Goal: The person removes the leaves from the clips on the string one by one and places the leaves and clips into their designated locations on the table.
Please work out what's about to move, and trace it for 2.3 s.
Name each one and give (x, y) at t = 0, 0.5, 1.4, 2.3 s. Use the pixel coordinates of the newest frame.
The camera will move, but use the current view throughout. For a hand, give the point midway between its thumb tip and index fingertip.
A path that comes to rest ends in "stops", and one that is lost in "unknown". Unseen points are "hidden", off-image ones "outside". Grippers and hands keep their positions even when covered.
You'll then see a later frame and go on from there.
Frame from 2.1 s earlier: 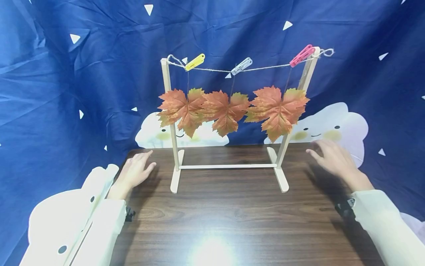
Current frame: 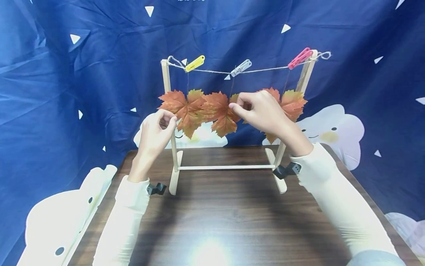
left hand: (180, 118) (183, 107) (186, 85) (193, 76)
right hand: (241, 110) (223, 90) (213, 58) (203, 59)

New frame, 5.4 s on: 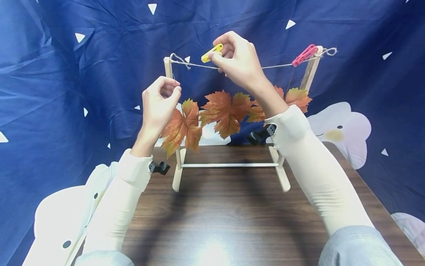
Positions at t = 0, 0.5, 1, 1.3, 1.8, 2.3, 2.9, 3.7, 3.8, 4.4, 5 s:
yellow clothespin: (212, 53) (219, 56) (225, 61) (233, 63) (244, 73) (259, 85) (274, 103) (292, 117) (294, 118) (311, 131) (307, 147)
orange maple leaf: (184, 128) (190, 138) (195, 145) (199, 147) (214, 145) (218, 151) (219, 160) (221, 170) (220, 172) (219, 180) (219, 188)
left hand: (183, 87) (183, 98) (180, 108) (179, 114) (183, 124) (187, 133) (188, 143) (190, 156) (189, 158) (188, 169) (192, 177)
right hand: (216, 50) (222, 58) (229, 62) (233, 62) (244, 75) (259, 87) (275, 105) (293, 119) (296, 120) (313, 132) (309, 146)

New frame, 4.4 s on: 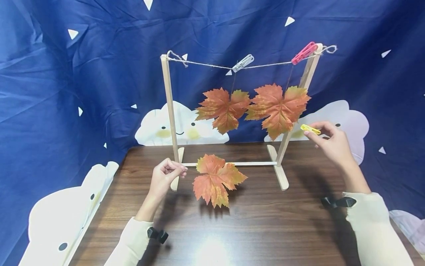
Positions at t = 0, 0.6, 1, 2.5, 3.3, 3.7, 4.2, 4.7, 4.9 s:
yellow clothespin: (310, 129) (306, 145) (302, 151) (297, 160) stops
orange maple leaf: (217, 180) (218, 187) (217, 190) stops
left hand: (186, 169) (190, 177) (190, 179) (192, 193) (195, 193) (195, 193) (193, 182) (188, 158) (188, 148)
right hand: (312, 130) (308, 145) (304, 151) (300, 159) (301, 160) (301, 160) (307, 150) (312, 125) (311, 112)

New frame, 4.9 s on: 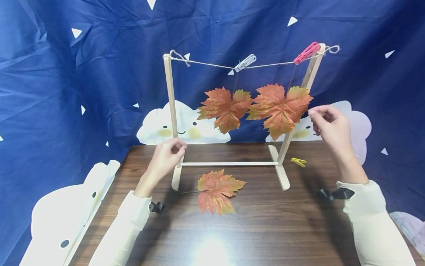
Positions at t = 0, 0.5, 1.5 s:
left hand: (190, 147) (205, 124) (233, 83)
right hand: (314, 112) (295, 86) (265, 51)

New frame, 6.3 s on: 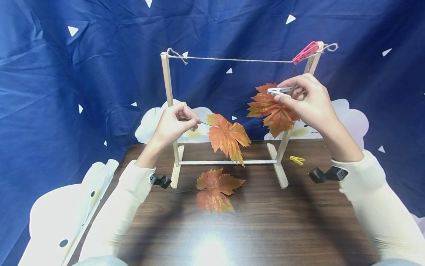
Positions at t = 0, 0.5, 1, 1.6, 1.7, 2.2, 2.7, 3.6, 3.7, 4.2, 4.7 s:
pale blue-gray clothespin: (280, 91) (290, 104) (299, 114) (306, 122) (306, 123) (308, 133) (303, 145) (295, 161) (295, 162) stops
orange maple leaf: (228, 137) (227, 142) (226, 150) (218, 155) (218, 157) (218, 165) (218, 176) (217, 183) stops
left hand: (200, 120) (196, 133) (195, 143) (190, 152) (189, 154) (190, 164) (192, 174) (192, 179) (194, 180) (196, 184) (196, 187)
right hand: (282, 93) (294, 106) (301, 115) (307, 123) (308, 124) (311, 134) (306, 145) (299, 161) (298, 162) stops

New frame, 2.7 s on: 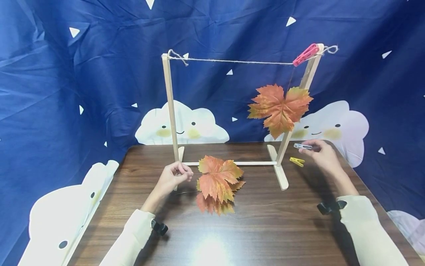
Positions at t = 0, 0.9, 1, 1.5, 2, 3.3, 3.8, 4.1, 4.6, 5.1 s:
pale blue-gray clothespin: (303, 146) (295, 162) (295, 163) (293, 165) stops
orange maple leaf: (218, 177) (217, 184) stops
left hand: (192, 175) (193, 180) (194, 181) (196, 185) (196, 188) (192, 180) (189, 172) (191, 167) (196, 161) (200, 151)
right hand: (306, 147) (299, 162) (298, 163) (297, 165) (297, 166) (297, 166) (299, 160) (301, 154) (303, 142) (306, 133)

